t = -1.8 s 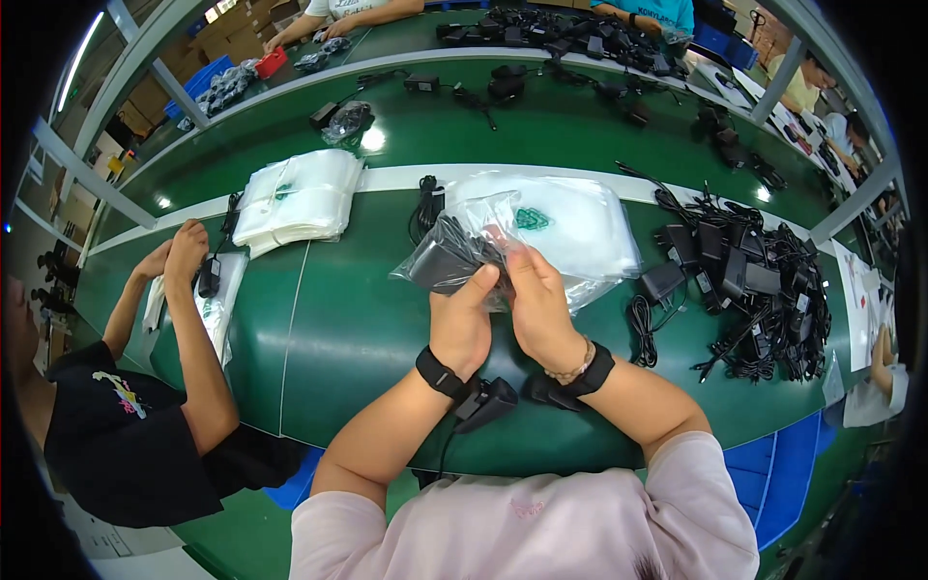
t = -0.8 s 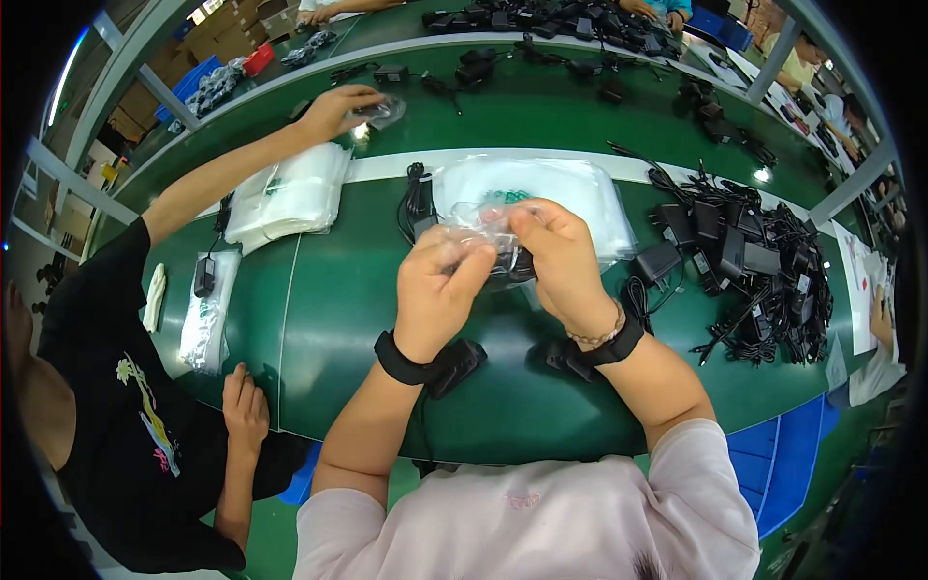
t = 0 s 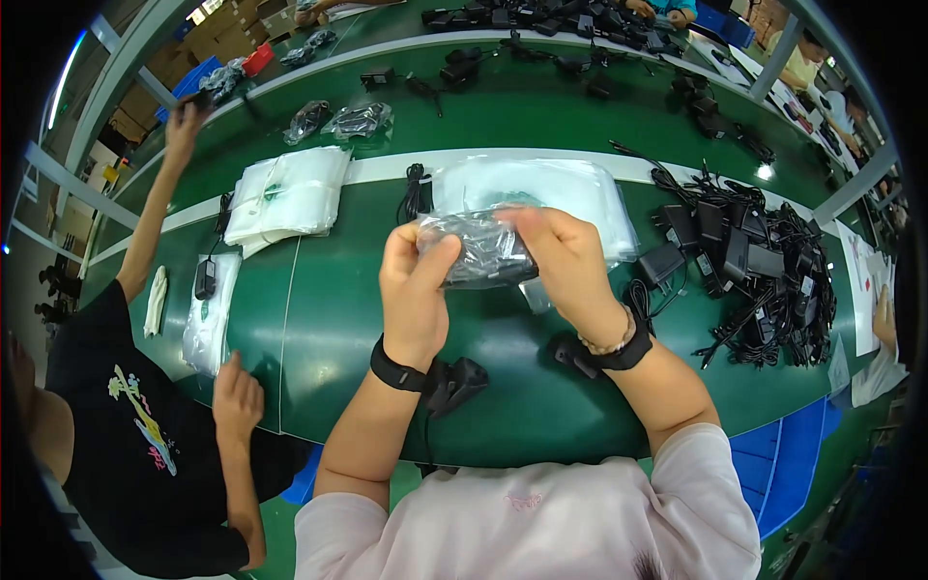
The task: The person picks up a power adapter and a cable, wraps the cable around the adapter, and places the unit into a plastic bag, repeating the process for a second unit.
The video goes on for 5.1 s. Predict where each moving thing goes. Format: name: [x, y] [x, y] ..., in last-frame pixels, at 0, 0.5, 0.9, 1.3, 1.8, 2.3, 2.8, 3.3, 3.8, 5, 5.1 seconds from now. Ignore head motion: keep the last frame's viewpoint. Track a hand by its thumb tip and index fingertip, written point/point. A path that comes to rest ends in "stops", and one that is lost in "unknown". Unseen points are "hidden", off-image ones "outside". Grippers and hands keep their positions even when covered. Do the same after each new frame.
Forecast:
black power adapter in clear bag: [478, 249] [468, 221] [465, 60] [432, 93] stops
black power adapter with cable: hidden hidden hidden [597, 89] [665, 15] [732, 229] [523, 263] [436, 236] [492, 237] stops
left hand: [445, 239]/[439, 224] [432, 228]/[442, 227] [430, 272]/[428, 275] [415, 278]/[419, 286] [419, 274]/[427, 286] [539, 268]/[507, 187] [570, 309]/[550, 220] [453, 223]/[428, 169] [526, 242]/[495, 195] [533, 253]/[503, 214] [528, 253]/[497, 215]
right hand: [517, 221]/[495, 219] [503, 203]/[485, 184] [521, 95]/[511, 85] [588, 93]/[588, 79] [682, 11]/outside [758, 258]/[722, 132] [552, 289]/[552, 201] [578, 209]/[558, 189] [539, 228]/[514, 195] [516, 273]/[513, 195] [509, 285]/[509, 194]

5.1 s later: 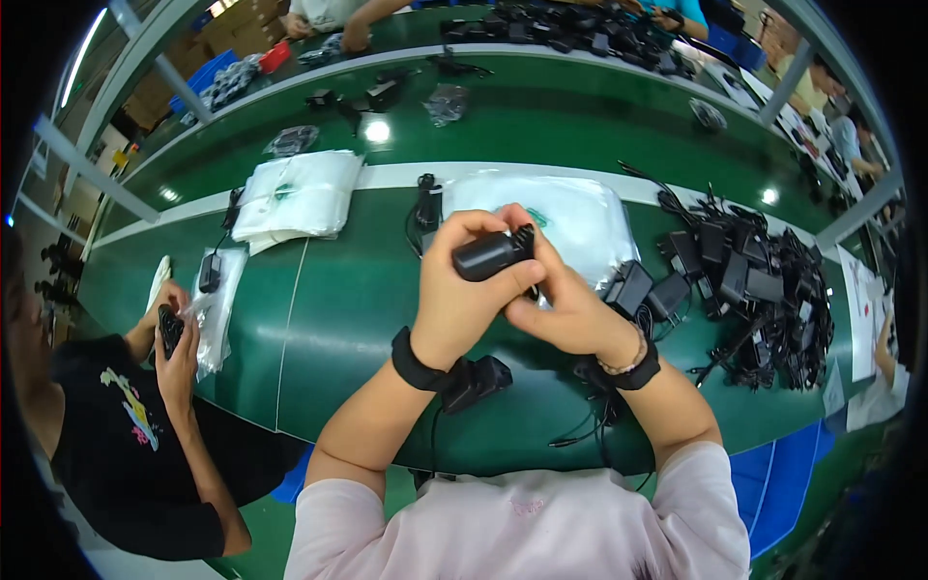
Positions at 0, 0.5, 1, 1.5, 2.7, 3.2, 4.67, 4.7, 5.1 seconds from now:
black power adapter with cable: [493, 255] [466, 280] [494, 267] [524, 245] [660, 222] [649, 226] [593, 302] [590, 302] [563, 329]
clear plastic bag: hidden hidden hidden [613, 232] [560, 237] [539, 253] [543, 299] [482, 293] [524, 339]
left hand: [533, 271]/[505, 233] [509, 279]/[469, 237] [532, 272]/[498, 239] [546, 239]/[518, 202] [567, 256]/[545, 260] [564, 240]/[538, 253] [576, 263]/[567, 268] [577, 262]/[569, 267] [577, 277]/[569, 277]
right hand: [513, 302]/[518, 213] [541, 254]/[504, 249] [538, 247]/[516, 224] [557, 258]/[540, 207] [701, 213]/[670, 201] [682, 219]/[651, 213] [598, 307]/[620, 265] [587, 314]/[606, 269] [563, 345]/[558, 305]

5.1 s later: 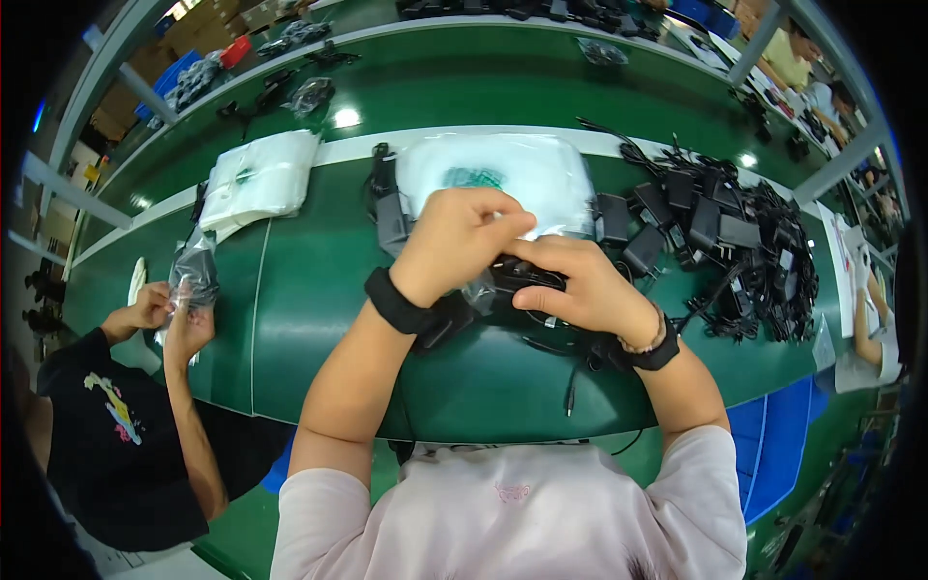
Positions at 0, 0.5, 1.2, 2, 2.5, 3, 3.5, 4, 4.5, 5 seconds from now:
black power adapter with cable: [522, 274] [539, 271] [524, 241] [486, 141] [443, 165] [399, 170] [389, 208] [392, 205] [403, 216] [364, 207]
clear plastic bag: [481, 287] [475, 215] [484, 183] [486, 113] [428, 143] [404, 168] [399, 208] [405, 205] [412, 216] [374, 196]
left hand: [530, 217]/[523, 220] [534, 239]/[533, 228] [507, 237]/[513, 219] [519, 240]/[522, 226] [536, 252]/[546, 245] [395, 173]/[375, 143] [440, 224]/[440, 195] [434, 232]/[430, 192] [445, 243]/[447, 210] [413, 221]/[412, 199]
right hand: [522, 291]/[515, 250] [530, 244]/[516, 225] [530, 209]/[517, 190] [532, 148]/[515, 132] [472, 174]/[469, 142] [456, 161]/[447, 130] [437, 203]/[441, 172] [447, 214]/[434, 180] [456, 205]/[452, 199] [437, 214]/[443, 142]

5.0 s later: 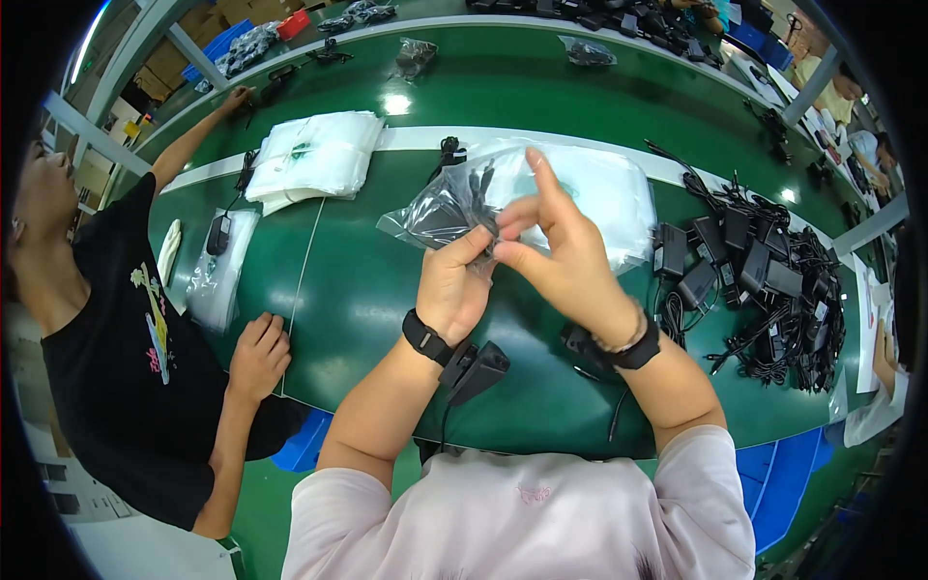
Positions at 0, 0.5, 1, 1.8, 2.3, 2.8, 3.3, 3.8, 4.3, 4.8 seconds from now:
black power adapter with cable: [447, 213] [429, 210] [530, 221] [543, 254] [544, 167] [588, 60] [589, 85] stops
clear plastic bag: [457, 203] [463, 192] [553, 204] [546, 249] [542, 167] [588, 60] [589, 85] stops
black power adapter with cable: hidden hidden hidden hidden hidden hidden hidden [749, 226] [770, 131] [477, 184]
left hand: [482, 229]/[481, 205] [473, 223]/[482, 202] [532, 222]/[515, 188] [518, 217]/[526, 206] [479, 222]/[483, 218] [459, 253]/[454, 243] [606, 389]/[637, 360] [599, 493]/[642, 474] [641, 290]/[650, 295] [475, 166]/[475, 142]
right hand: [514, 228]/[527, 155] [603, 176]/[625, 126] [568, 198]/[551, 195] [583, 229]/[557, 219] [575, 163]/[559, 155] [607, 91]/[599, 75] [687, 167]/[684, 145] [734, 157]/[736, 147] unknown

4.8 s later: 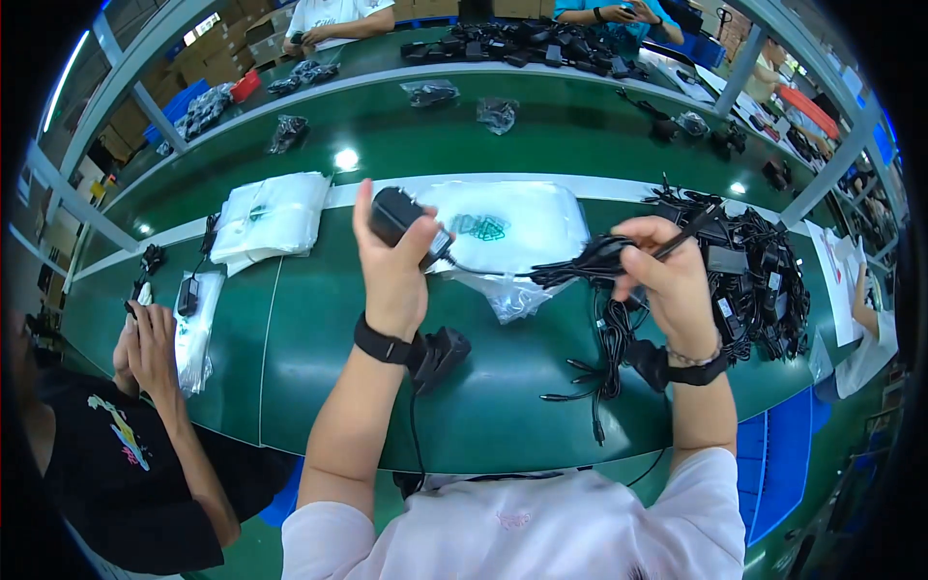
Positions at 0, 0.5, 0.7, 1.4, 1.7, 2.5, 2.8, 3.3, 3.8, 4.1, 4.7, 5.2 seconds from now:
black power adapter with cable: [406, 225] [469, 292] [450, 282] [413, 299] [416, 295] [434, 300] [424, 301] [360, 324] [443, 309] [421, 320] [477, 282] [658, 239]
clear plastic bag: hidden hidden hidden hidden hidden hidden hidden hidden hidden hidden [535, 227] [498, 226]
left hand: [403, 210]/[406, 189] [459, 270]/[448, 263] [435, 265]/[427, 258] [422, 288]/[399, 263] [433, 279]/[404, 263] [457, 289]/[426, 277] [448, 302]/[412, 276] [412, 312]/[342, 297] [460, 304]/[423, 275] [437, 308]/[415, 273] [493, 283]/[455, 245] [543, 263]/[522, 238]
right hand: [629, 252]/[619, 236] [558, 242]/[567, 228] [530, 266]/[540, 248] [524, 288]/[473, 279] [493, 306]/[485, 259] [483, 334]/[470, 267] [475, 343]/[458, 274] [476, 326]/[464, 340] [483, 317]/[470, 309] [448, 320]/[438, 318] [491, 325]/[501, 253] [675, 242]/[657, 238]

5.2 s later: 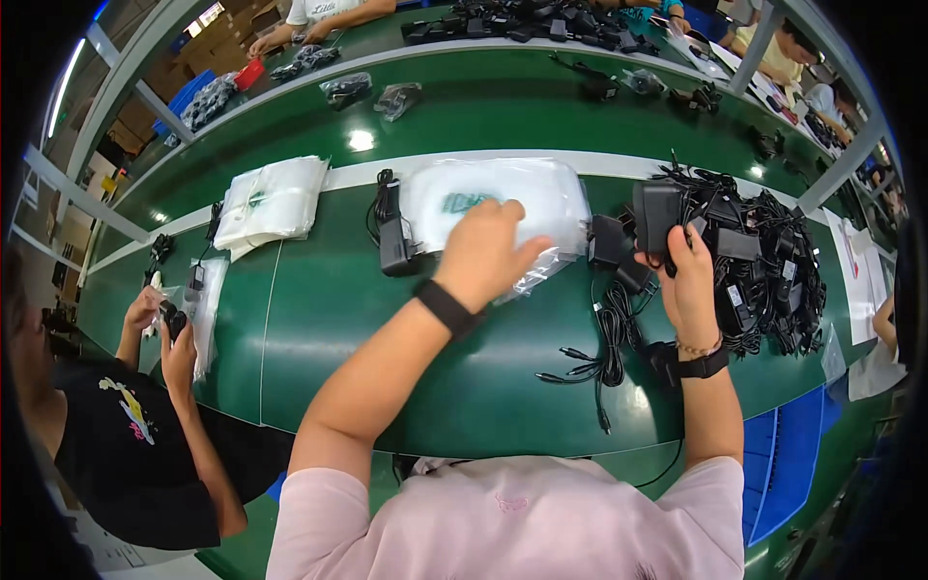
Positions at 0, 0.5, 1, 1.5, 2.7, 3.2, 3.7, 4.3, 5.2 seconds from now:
black power adapter with cable: [661, 217] [664, 237] [650, 224] [564, 236] [522, 308] [538, 303] [493, 239] [457, 207] [419, 228]
clear plastic bag: [490, 203] [509, 208] [502, 216] [476, 280] [416, 283] [427, 272] [418, 209] [431, 195] [432, 234]
left hand: [536, 242]/[514, 216] [527, 233]/[506, 229] [529, 219]/[510, 223] [514, 264]/[496, 270] [509, 255]/[505, 258] [524, 279]/[514, 282] [498, 295]/[507, 288] [509, 297]/[526, 294] [426, 238]/[428, 215]
right hand: [680, 222]/[661, 217] [683, 242]/[673, 228] [677, 226]/[645, 220] [581, 244]/[573, 229] [522, 325]/[523, 275] [526, 290]/[514, 276] [496, 270]/[496, 202] [477, 230]/[482, 171] [440, 244]/[439, 220]

